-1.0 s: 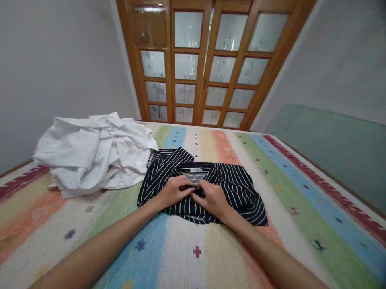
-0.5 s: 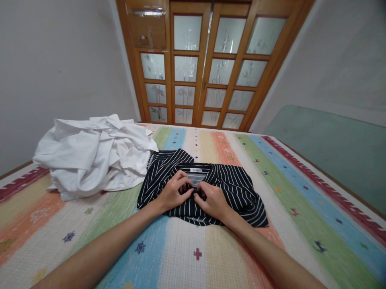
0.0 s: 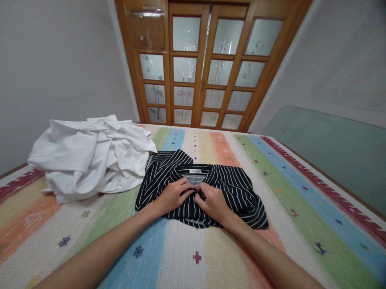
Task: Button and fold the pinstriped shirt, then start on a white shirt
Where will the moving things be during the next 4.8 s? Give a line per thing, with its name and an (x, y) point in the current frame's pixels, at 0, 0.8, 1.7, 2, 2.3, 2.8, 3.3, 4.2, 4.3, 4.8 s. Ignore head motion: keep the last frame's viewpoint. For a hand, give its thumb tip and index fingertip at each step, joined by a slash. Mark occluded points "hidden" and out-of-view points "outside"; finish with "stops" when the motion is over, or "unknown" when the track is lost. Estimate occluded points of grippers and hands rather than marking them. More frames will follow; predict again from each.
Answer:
left hand: (192, 191)/(196, 189) (194, 193)/(192, 194) (188, 182)/(186, 186) (179, 174)/(178, 181) (173, 170)/(171, 178) (188, 201)/(198, 195) (193, 211)/(191, 213) (190, 200)/(190, 204) (190, 203)/(189, 204) (190, 202)/(192, 202)
right hand: (198, 194)/(198, 195) (198, 197)/(196, 194) (199, 190)/(201, 197) (199, 185)/(208, 194) (215, 175)/(223, 186) (202, 198)/(195, 191) (202, 210)/(197, 203) (196, 202)/(193, 203) (196, 203)/(192, 204) (197, 203)/(195, 207)

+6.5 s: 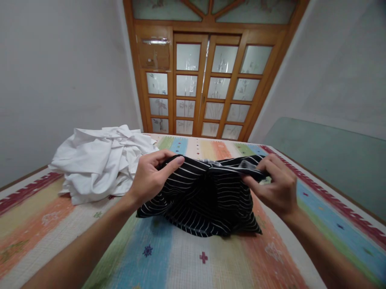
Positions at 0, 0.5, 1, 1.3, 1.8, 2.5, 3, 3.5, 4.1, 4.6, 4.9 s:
black pinstriped shirt: (202, 193) (197, 202) stops
left hand: (182, 157)/(180, 162) (187, 178)/(193, 176) (193, 182)/(194, 178) (192, 181)/(193, 180) (192, 181)/(195, 180) (192, 183)/(195, 182) stops
right hand: (243, 169)/(258, 176) (204, 183)/(194, 172) (199, 179)/(197, 180) (198, 180)/(198, 181) (196, 180)/(195, 180) (198, 181)/(195, 182) (198, 183)/(194, 180) (198, 182)/(193, 181) (199, 181)/(196, 185) (199, 182)/(193, 177) (199, 182)/(195, 183)

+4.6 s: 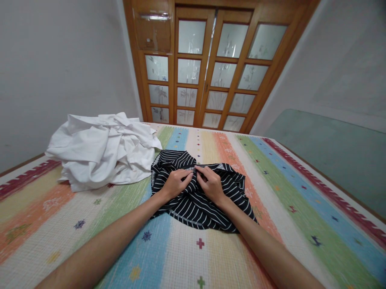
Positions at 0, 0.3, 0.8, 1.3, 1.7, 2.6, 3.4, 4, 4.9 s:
left hand: (192, 175)/(196, 175) (192, 175)/(196, 176) (193, 177)/(196, 177) (177, 153)/(179, 153) (198, 177)/(197, 172) (192, 177)/(196, 179) (184, 163)/(185, 169) (180, 167)/(181, 170) (196, 178)/(199, 180)
right hand: (198, 173)/(193, 169) (198, 174)/(194, 174) (205, 169)/(202, 170) (234, 149)/(236, 147) (199, 168)/(201, 178) (195, 177)/(198, 183) (213, 167)/(216, 173) (198, 162)/(199, 172) (199, 178)/(201, 181)

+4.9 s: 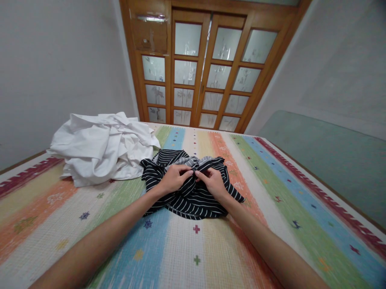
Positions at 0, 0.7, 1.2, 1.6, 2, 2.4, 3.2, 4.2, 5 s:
left hand: (193, 172)/(196, 174) (180, 153)/(181, 157) (180, 163)/(179, 171) (195, 174)/(195, 178) (192, 174)/(195, 173) (192, 173)/(194, 172) (196, 176)/(197, 175) (191, 172)/(194, 176) (195, 175)/(196, 176)
right hand: (195, 172)/(197, 175) (196, 159)/(194, 172) (196, 163)/(197, 168) (197, 166)/(198, 170) (196, 170)/(199, 176) (195, 170)/(198, 176) (198, 170)/(199, 175) (195, 172)/(195, 174) (195, 173)/(196, 175)

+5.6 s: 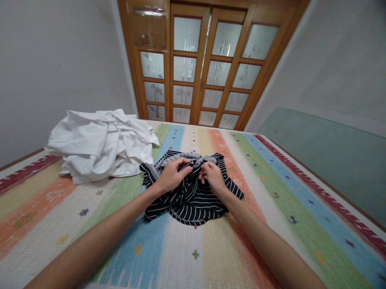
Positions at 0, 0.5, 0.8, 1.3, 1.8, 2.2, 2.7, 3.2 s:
black pinstriped shirt: (191, 188) (191, 184) (189, 186) (190, 186) (190, 186) (190, 184) (182, 187) hidden
left hand: (192, 167)/(192, 167) (184, 153)/(182, 155) (181, 158)/(181, 158) (193, 175)/(194, 177) (193, 174)/(195, 179) (170, 157)/(172, 160) (180, 191)/(184, 165) unknown
right hand: (201, 165)/(203, 168) (208, 153)/(205, 169) (193, 168)/(197, 176) (197, 174)/(199, 180) (198, 175)/(201, 180) (223, 163)/(223, 168) (185, 178)/(184, 185) (187, 180)/(183, 169)

